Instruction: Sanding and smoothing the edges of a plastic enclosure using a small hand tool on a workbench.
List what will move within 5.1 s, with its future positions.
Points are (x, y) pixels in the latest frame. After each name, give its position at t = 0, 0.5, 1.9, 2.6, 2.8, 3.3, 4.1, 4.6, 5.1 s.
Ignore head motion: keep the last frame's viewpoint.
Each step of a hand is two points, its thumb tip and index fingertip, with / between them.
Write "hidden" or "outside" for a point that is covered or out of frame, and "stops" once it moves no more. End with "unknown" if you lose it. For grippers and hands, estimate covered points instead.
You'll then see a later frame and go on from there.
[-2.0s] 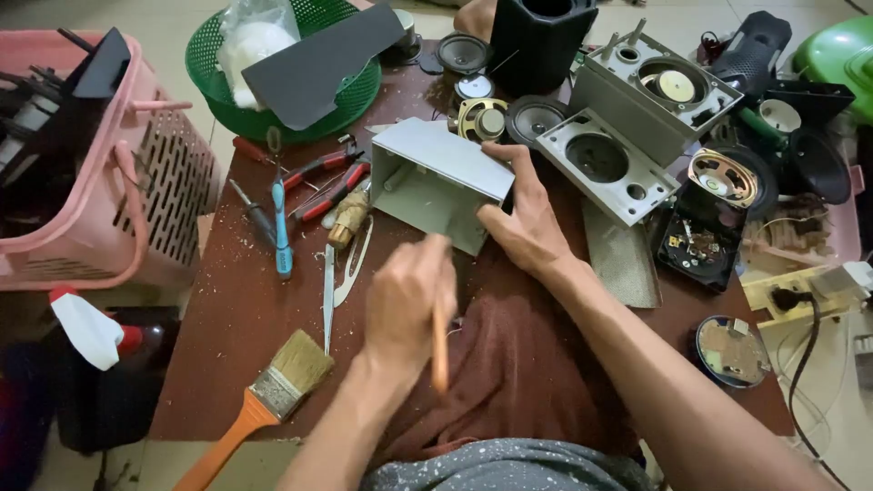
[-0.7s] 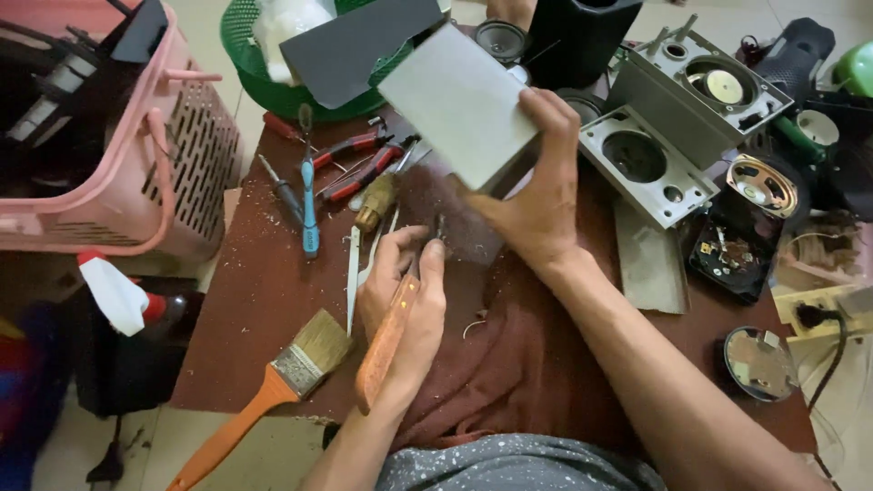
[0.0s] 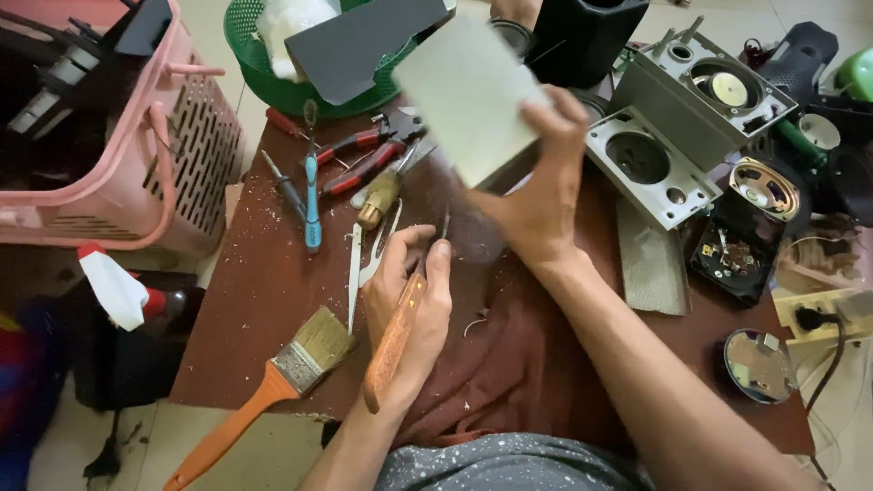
light grey plastic speaker enclosure: (471, 104) (509, 155) (492, 165) (504, 168) (511, 166) (505, 170) (508, 172) (496, 168) (490, 169)
knife with wooden handle: (408, 300) (469, 290) (423, 262) (378, 221) (349, 231) (331, 261) (342, 254) stops
small dark-handled scraper tool: (288, 190) (288, 190) (288, 190) (288, 190) (288, 190) (288, 190) (283, 185) (299, 169) (467, 257)
left hand: (442, 247)/(435, 233) (511, 246)/(513, 237) (454, 228)/(464, 219) (415, 190)/(418, 194) (381, 198)/(410, 205) (368, 215)/(386, 209) (297, 196)/(274, 203) (291, 197)/(302, 201) (466, 275)/(474, 264)
right hand: (456, 177)/(523, 108) (549, 175)/(584, 142) (532, 196)/(559, 142) (552, 181)/(573, 132) (564, 176)/(581, 128) (554, 190)/(575, 125) (561, 187)/(580, 125) (553, 185)/(560, 137) (545, 191)/(554, 133)

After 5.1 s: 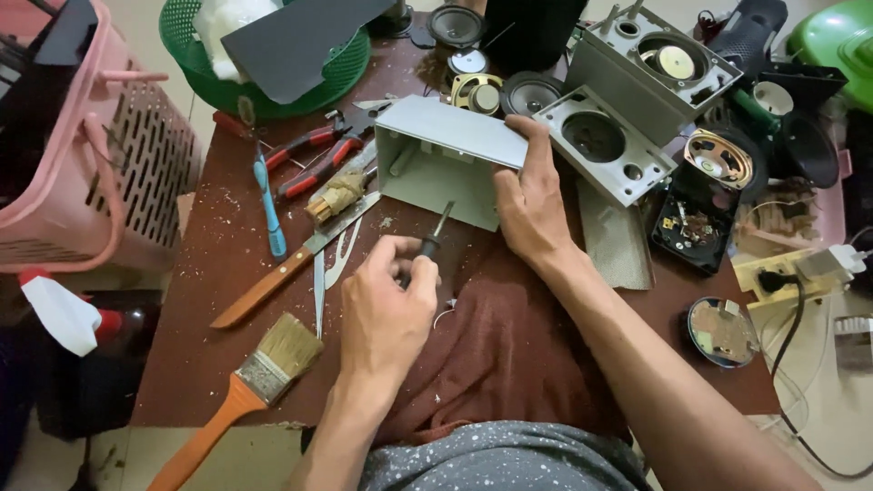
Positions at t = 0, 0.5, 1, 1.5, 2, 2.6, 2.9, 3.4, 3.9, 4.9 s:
small dark-handled scraper tool: (428, 250) (448, 256) (473, 275) (498, 262) (500, 263) (500, 267) (493, 265) (493, 272) (491, 271) (484, 244)
left hand: (427, 269)/(436, 256) (482, 275)/(468, 228) (493, 268)/(487, 243) (504, 247)/(501, 238) (504, 252)/(500, 254) (503, 255)/(502, 248) (495, 250)/(493, 239) (498, 255)/(496, 239) (493, 255)/(493, 244) (489, 228)/(493, 225)

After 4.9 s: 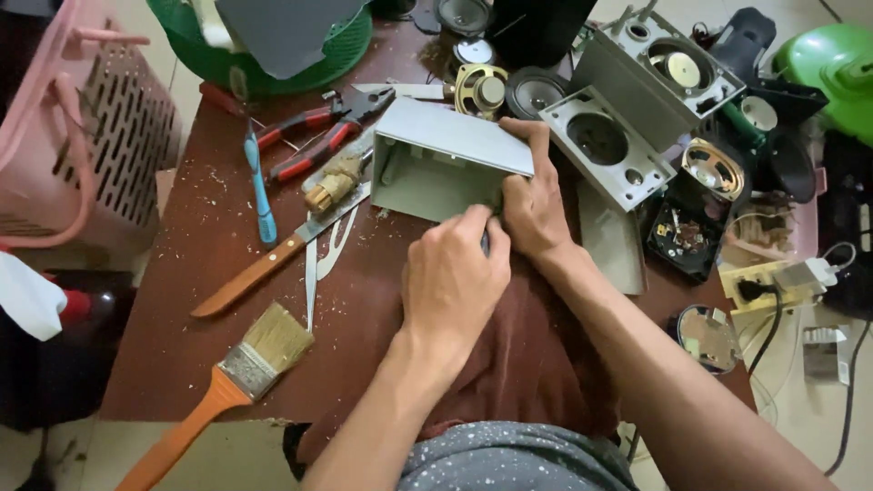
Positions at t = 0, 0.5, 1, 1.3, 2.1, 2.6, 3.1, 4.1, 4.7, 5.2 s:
small dark-handled scraper tool: (486, 240) (482, 241) (477, 256) (477, 248) (474, 245) (481, 260) (490, 265) (481, 258) (485, 257) (477, 258)
left hand: (492, 224)/(495, 222) (493, 232)/(499, 229) (489, 240)/(490, 230) (486, 232)/(488, 222) (482, 227)/(484, 224) (487, 246)/(487, 233) (495, 248)/(490, 238) (490, 240)/(488, 233) (495, 243)/(489, 233) (484, 242)/(481, 234)

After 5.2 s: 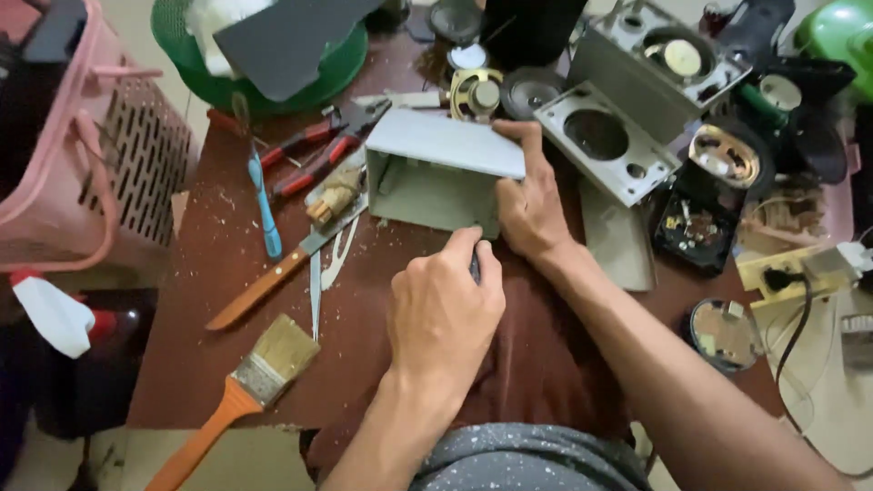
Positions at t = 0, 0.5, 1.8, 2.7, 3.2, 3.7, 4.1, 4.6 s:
small dark-handled scraper tool: (475, 263) (477, 254) (475, 269) (472, 248) (474, 261) (466, 262) (468, 244) (470, 250)
left hand: (479, 247)/(479, 239) (482, 241)/(484, 233) (482, 253)/(480, 242) (483, 233)/(481, 228) (480, 248)/(477, 238) (477, 248)/(475, 238) (474, 228)/(476, 223) (479, 233)/(479, 229)

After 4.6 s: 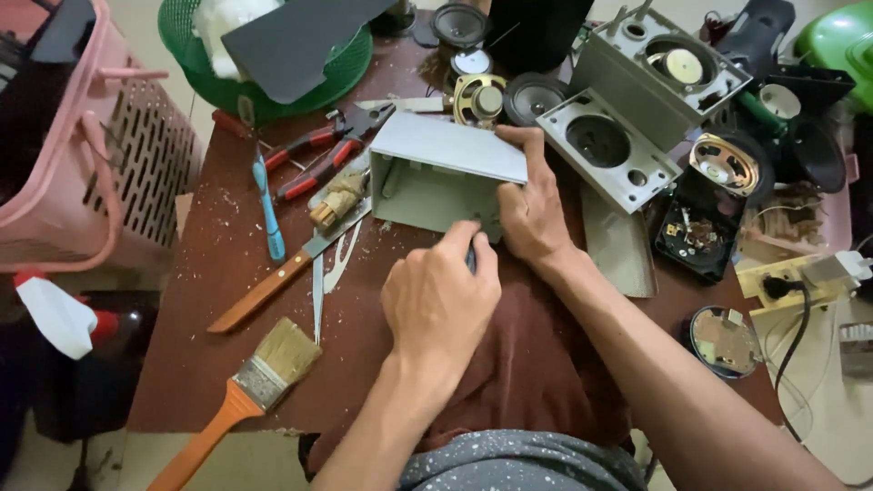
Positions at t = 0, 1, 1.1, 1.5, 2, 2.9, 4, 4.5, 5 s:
small dark-handled scraper tool: (472, 255) (471, 232) (469, 248) (472, 258) (463, 258) (464, 260) (461, 243) (467, 243) (459, 264)
left hand: (481, 239)/(481, 234) (479, 220)/(477, 214) (479, 235)/(481, 229) (481, 241)/(481, 235) (472, 245)/(473, 238) (477, 245)/(477, 238) (469, 228)/(473, 224) (477, 231)/(475, 230) (467, 252)/(470, 242)

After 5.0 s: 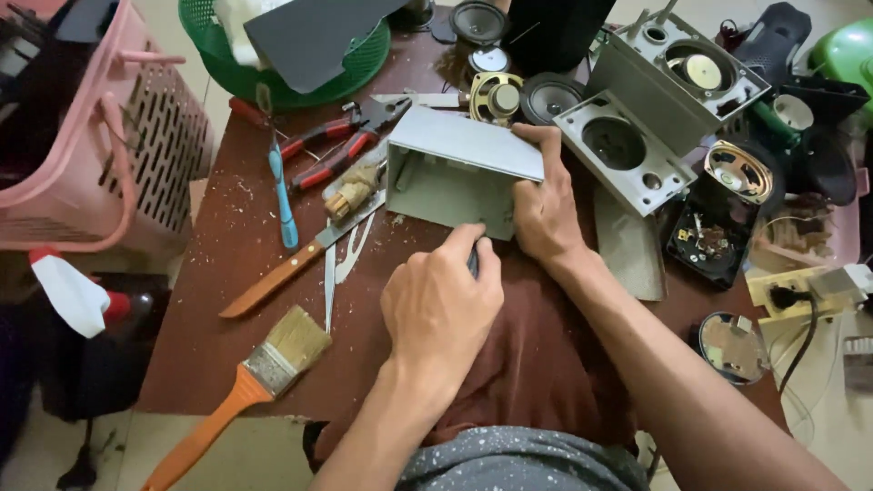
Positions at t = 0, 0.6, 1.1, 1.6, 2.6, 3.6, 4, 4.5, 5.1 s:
small dark-handled scraper tool: (473, 259) (475, 258) (471, 239) (479, 223) (468, 239) (470, 241) (467, 243) (467, 243) (470, 227)
left hand: (483, 247)/(485, 238) (487, 246)/(485, 237) (481, 223)/(481, 219) (490, 211)/(487, 206) (479, 226)/(479, 218) (483, 227)/(479, 221) (478, 228)/(478, 222) (482, 229)/(482, 222) (485, 216)/(481, 208)

